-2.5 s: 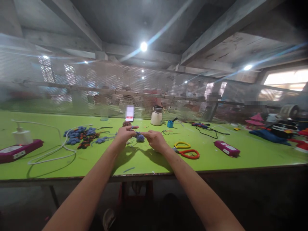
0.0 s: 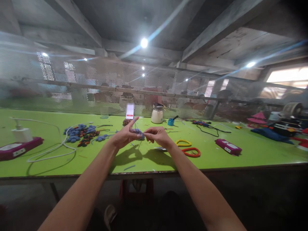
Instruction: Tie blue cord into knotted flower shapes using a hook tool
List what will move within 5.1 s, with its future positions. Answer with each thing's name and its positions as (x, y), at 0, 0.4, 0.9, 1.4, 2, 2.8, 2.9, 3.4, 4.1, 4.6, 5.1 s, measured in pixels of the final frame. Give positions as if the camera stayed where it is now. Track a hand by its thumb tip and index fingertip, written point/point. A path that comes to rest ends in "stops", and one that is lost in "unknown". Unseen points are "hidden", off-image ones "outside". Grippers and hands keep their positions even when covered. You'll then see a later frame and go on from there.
left hand: (142, 137)/(137, 119) (143, 135)/(138, 117) (142, 136)/(138, 119) (141, 136)/(137, 120) (142, 137)/(141, 120) (142, 137)/(143, 121) (142, 137)/(143, 121) (140, 136)/(143, 121) (143, 136)/(145, 121) (148, 136)/(144, 119) (146, 132)/(144, 121)
right hand: (144, 135)/(143, 135) (146, 135)/(144, 135) (144, 136)/(143, 135) (145, 136)/(144, 136) (148, 137)/(147, 136) (151, 138)/(150, 137) (151, 138)/(150, 137) (151, 138)/(150, 137) (150, 138)/(149, 138) (148, 131)/(145, 130) (147, 133)/(148, 134)

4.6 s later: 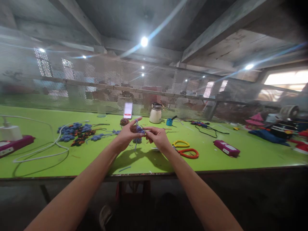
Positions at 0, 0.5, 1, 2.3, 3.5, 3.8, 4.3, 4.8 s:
crochet hook with green handle: (145, 132) (146, 131) (150, 137) (149, 131) stops
left hand: (145, 136)/(142, 118) (144, 132)/(142, 121) (147, 135)/(145, 122) (143, 136)/(145, 125) (142, 137)/(144, 129) stops
right hand: (145, 131)/(142, 129) (144, 133)/(145, 134) (146, 135)/(147, 134) (149, 135)/(150, 136) (147, 139)/(146, 139) (147, 135)/(148, 136) stops

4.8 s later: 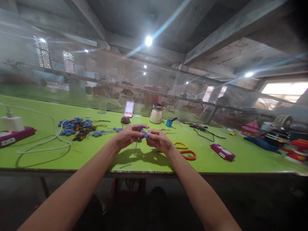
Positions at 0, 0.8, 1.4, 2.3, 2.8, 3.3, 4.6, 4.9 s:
blue knotted cord flower piece: (144, 134) (141, 134) (140, 136) (138, 137) stops
left hand: (145, 135)/(148, 128) (142, 136)/(145, 122) (142, 139)/(139, 118) (143, 133)/(140, 119) (143, 133)/(133, 115) (141, 137)/(137, 116) (141, 136)/(140, 119) (141, 137)/(140, 120)
right hand: (149, 135)/(150, 137) (146, 133)/(144, 134) (144, 136)/(141, 133) (145, 137)/(141, 134) (143, 136)/(143, 135) (141, 138)/(143, 137) (145, 136)/(145, 137) (145, 136)/(145, 137)

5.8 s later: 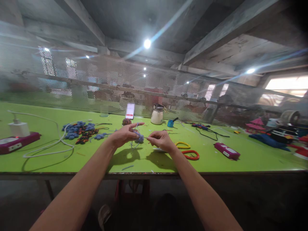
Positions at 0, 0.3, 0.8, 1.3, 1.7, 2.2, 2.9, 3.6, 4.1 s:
crochet hook with green handle: (148, 138) (147, 136) (148, 138) (149, 138) (150, 135) (148, 134) (150, 134) stops
left hand: (140, 137)/(144, 124) (142, 139)/(147, 127) (146, 140)/(147, 125) (146, 137)/(149, 122) (146, 133)/(144, 120) (143, 134)/(146, 125) (146, 133)/(146, 119) (145, 138)/(150, 123) (144, 133)/(146, 119)
right hand: (147, 139)/(149, 142) (146, 136)/(148, 140) (146, 137)/(143, 136) (146, 135)/(145, 134) (149, 132)/(146, 132) (148, 135)/(146, 135) (149, 131)/(148, 133) (147, 135)/(147, 137) (148, 132)/(148, 134)

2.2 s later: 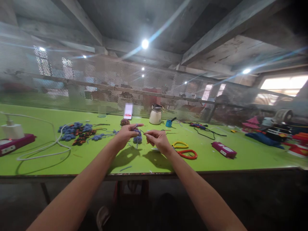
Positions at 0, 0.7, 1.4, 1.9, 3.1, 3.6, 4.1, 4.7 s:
left hand: (141, 134)/(144, 125) (145, 133)/(144, 119) (144, 138)/(148, 123) (142, 134)/(144, 120) (146, 138)/(147, 119) (146, 134)/(142, 119) stops
right hand: (146, 136)/(144, 135) (147, 131)/(146, 133) (145, 135)/(146, 137) (147, 132)/(147, 134) (147, 134)/(145, 131) stops

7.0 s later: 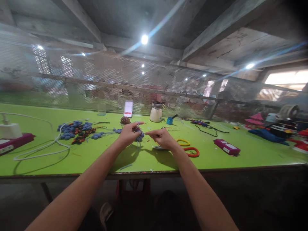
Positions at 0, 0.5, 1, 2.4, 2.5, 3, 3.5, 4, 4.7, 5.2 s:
crochet hook with green handle: (147, 134) (147, 135) (148, 131) (148, 131) (148, 132) (149, 130) (149, 127) (142, 120) (141, 120) (142, 126)
left hand: (142, 133)/(145, 124) (141, 134)/(144, 124) (144, 132)/(142, 120) (146, 133)/(142, 120) (146, 133)/(142, 119) (146, 133)/(143, 119) (146, 131)/(145, 116) (137, 126)/(134, 105) (137, 127)/(131, 105) (138, 129)/(134, 113)
right hand: (152, 136)/(144, 135) (150, 137)/(143, 134) (147, 132)/(143, 128) (146, 135)/(147, 135) (146, 135)/(147, 135) (148, 134)/(149, 134) (150, 132)/(150, 131) (143, 126)/(142, 126) (141, 126)/(141, 126) (143, 129)/(138, 123)

